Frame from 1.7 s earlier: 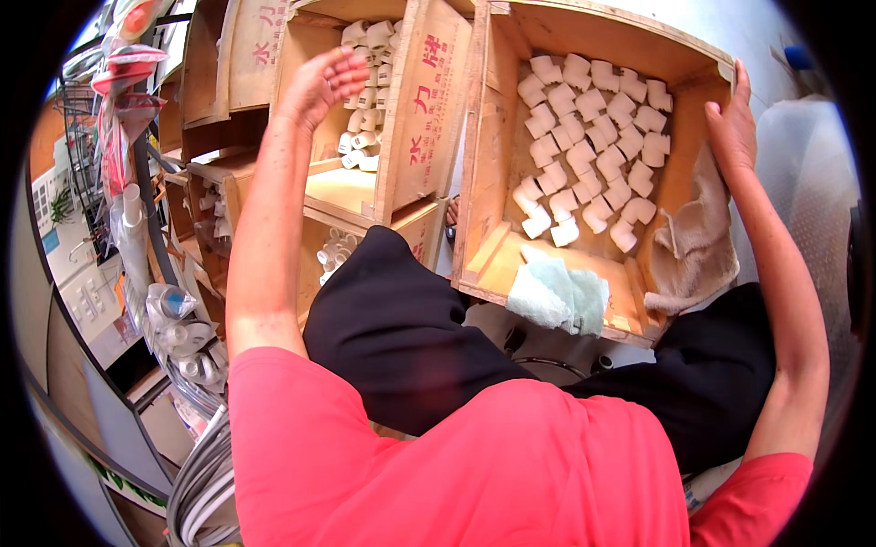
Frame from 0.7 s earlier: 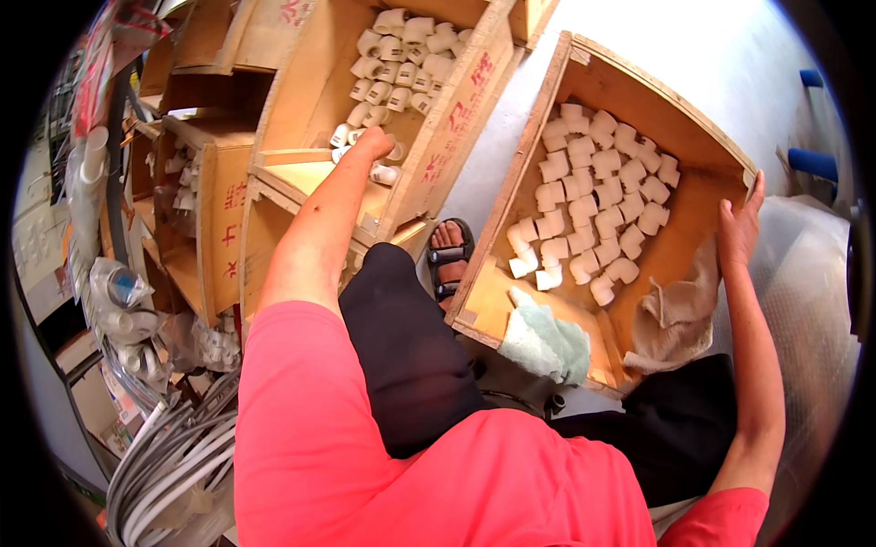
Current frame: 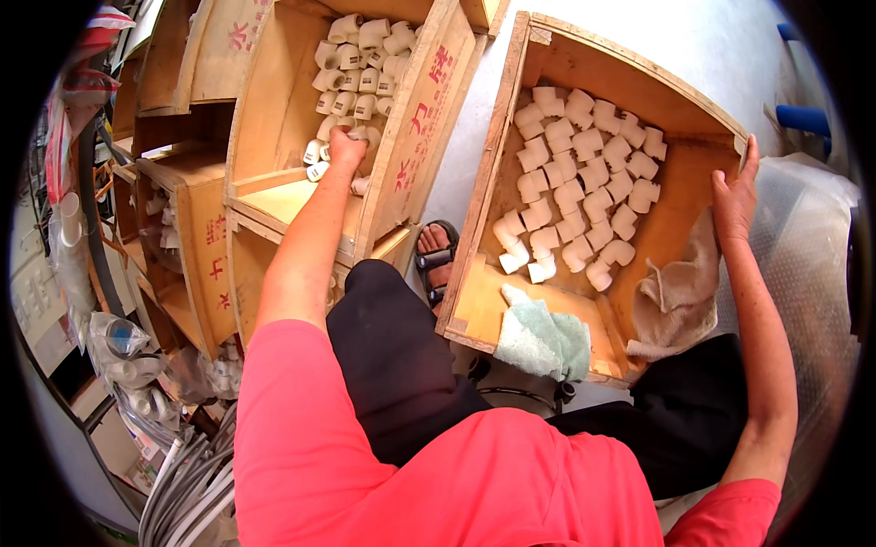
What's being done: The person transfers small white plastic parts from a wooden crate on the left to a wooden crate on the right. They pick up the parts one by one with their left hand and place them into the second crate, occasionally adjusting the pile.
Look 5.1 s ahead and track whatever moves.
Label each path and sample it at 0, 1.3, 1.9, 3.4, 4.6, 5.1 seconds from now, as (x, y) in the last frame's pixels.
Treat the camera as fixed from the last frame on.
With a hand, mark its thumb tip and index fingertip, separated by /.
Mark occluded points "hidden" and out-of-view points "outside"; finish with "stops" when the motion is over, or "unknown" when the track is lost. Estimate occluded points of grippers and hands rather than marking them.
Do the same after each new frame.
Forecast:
wooden crate with cloths draped on its rim: (591, 198) (580, 209) stops
white plastic elbow fitting: (359, 135) (563, 282) (558, 285) (562, 279) stops
left hand: (373, 138)/(353, 126) (564, 302)/(561, 271) (563, 305)/(555, 279) (550, 283)/(551, 270) (559, 266)/(567, 261) (556, 285)/(552, 280)
right hand: (726, 171)/(756, 138) (710, 163)/(741, 132) stops

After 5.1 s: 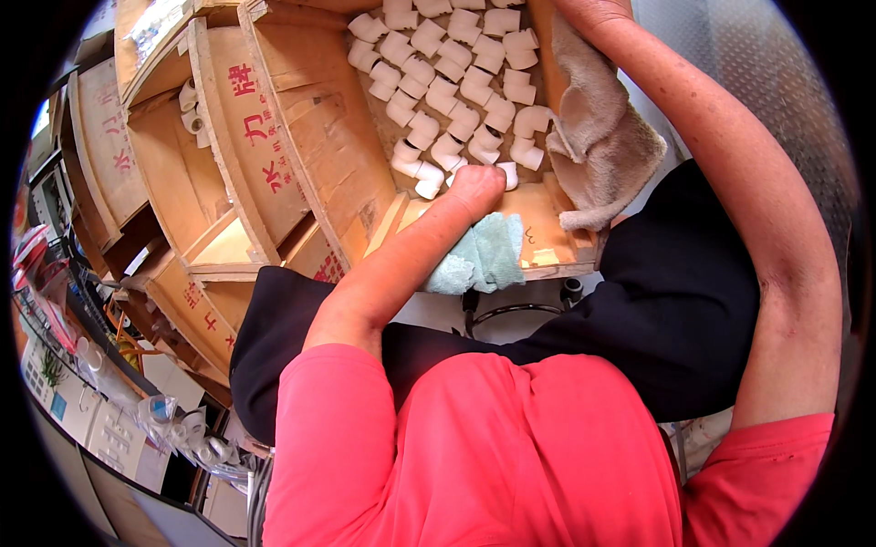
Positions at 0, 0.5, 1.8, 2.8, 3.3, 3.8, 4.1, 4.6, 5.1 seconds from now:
left hand: (496, 185)/(491, 182) (498, 184)/(487, 185) (492, 189)/(481, 182) (498, 173)/(499, 169) (487, 164)/(494, 155) (465, 164)/(465, 159) (449, 157)/(449, 146) (366, 130)/(351, 128) (368, 126)/(353, 130)

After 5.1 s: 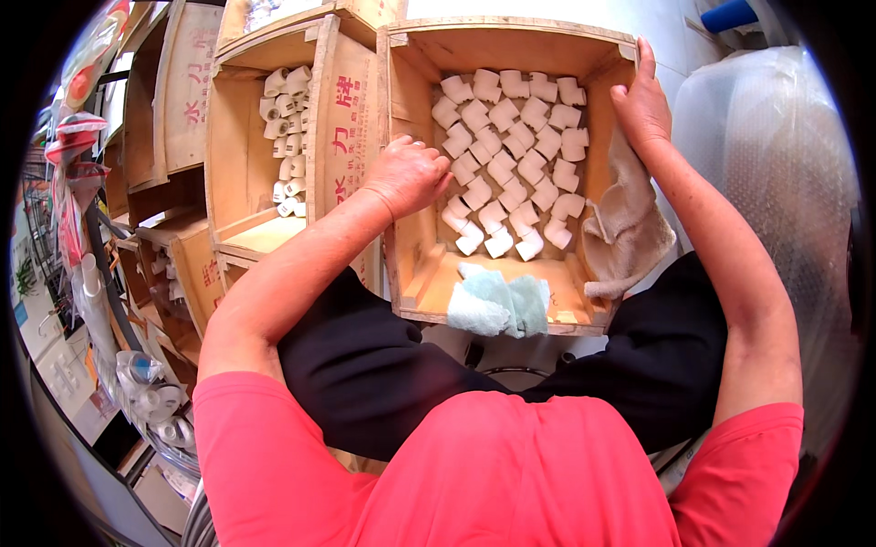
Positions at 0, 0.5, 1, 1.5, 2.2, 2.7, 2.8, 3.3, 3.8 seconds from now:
left hand: (445, 175)/(431, 174) (445, 174)/(433, 174) (445, 171)/(433, 171) (440, 172)/(432, 173) (442, 170)/(432, 172) (445, 173)/(439, 174) (444, 174)/(439, 175) (438, 137)/(434, 137) (295, 98)/(285, 89)

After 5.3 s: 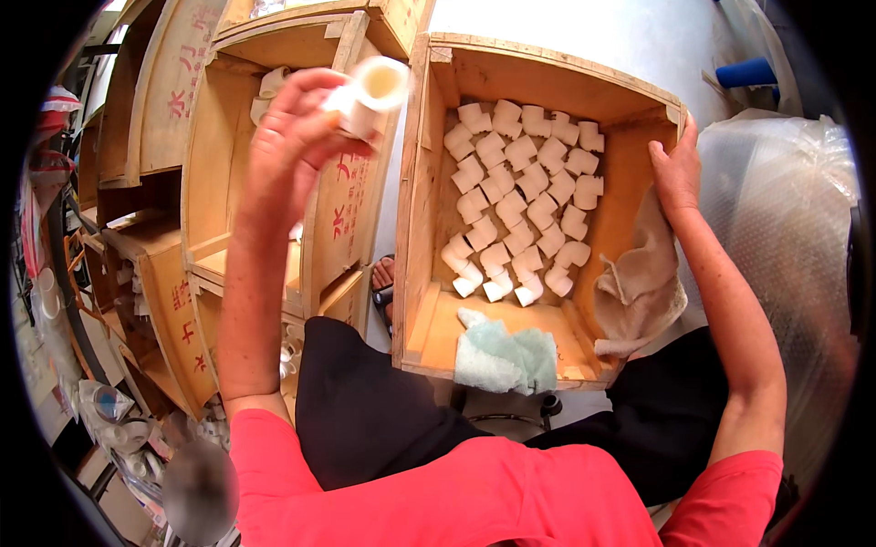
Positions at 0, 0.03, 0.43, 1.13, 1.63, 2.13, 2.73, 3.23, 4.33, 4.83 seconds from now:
white plastic elbow fitting: (368, 96) (403, 113) (484, 235) (450, 217) stops
left hand: (335, 115)/(346, 81) (360, 130)/(374, 91) (483, 240)/(474, 236) (481, 242)/(464, 232) (384, 122)/(432, 109) (305, 132)/(303, 127) (318, 91)/(302, 88) (330, 98)/(315, 94) (467, 281)/(481, 271) (471, 283)/(472, 274)

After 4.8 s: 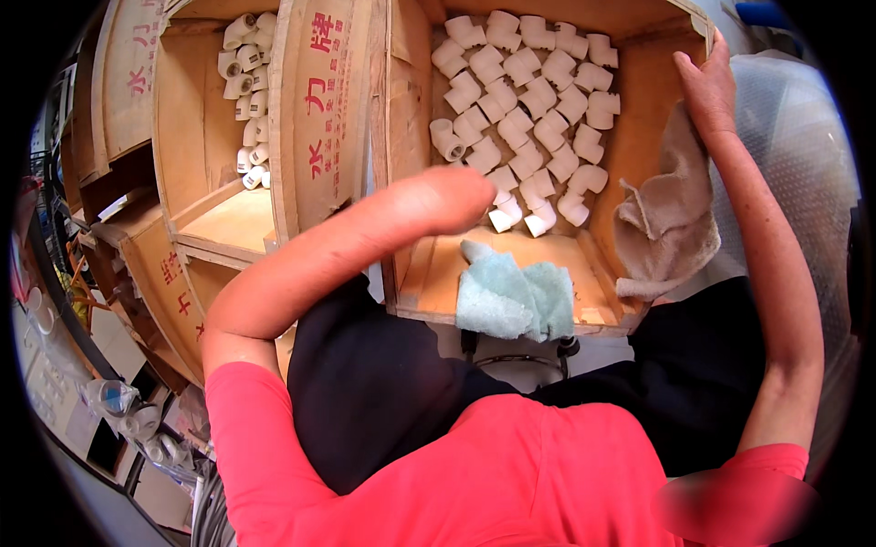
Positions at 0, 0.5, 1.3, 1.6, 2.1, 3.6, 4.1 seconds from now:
white plastic elbow fitting: hidden hidden hidden hidden hidden (451, 46) (442, 85)
left hand: (473, 213)/(474, 203) (483, 152)/(488, 147) (271, 96)/(263, 90) (291, 104)/(282, 95) (281, 105)/(281, 111) (448, 94)/(452, 88) outside

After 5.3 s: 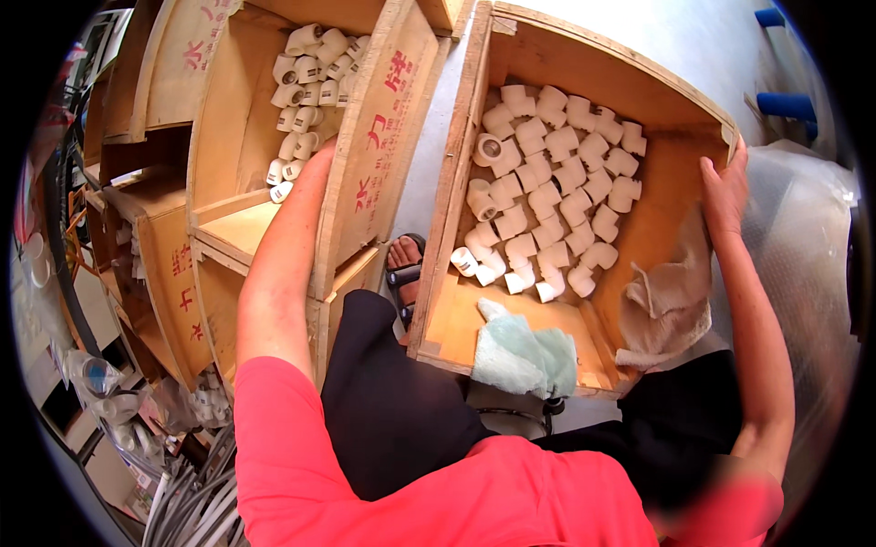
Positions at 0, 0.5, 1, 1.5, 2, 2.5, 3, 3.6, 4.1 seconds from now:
white plastic elbow fitting: hidden (296, 84) (480, 54) (561, 283) (563, 299) stops
left hand: (364, 147)/(359, 136) (307, 90)/(294, 80) (451, 88)/(488, 24) (557, 297)/(559, 268) (548, 309)/(555, 288) (569, 305)/(576, 283) (301, 57)/(308, 59) (304, 201)/(306, 189) (316, 198)/(315, 183)
right hand: (707, 154)/(738, 131) (704, 153)/(735, 129) (698, 148)/(729, 128) (692, 147)/(722, 129) (697, 151)/(723, 129) (695, 153)/(727, 130) (693, 142)/(724, 123) (701, 147)/(732, 125) (701, 147)/(728, 126)

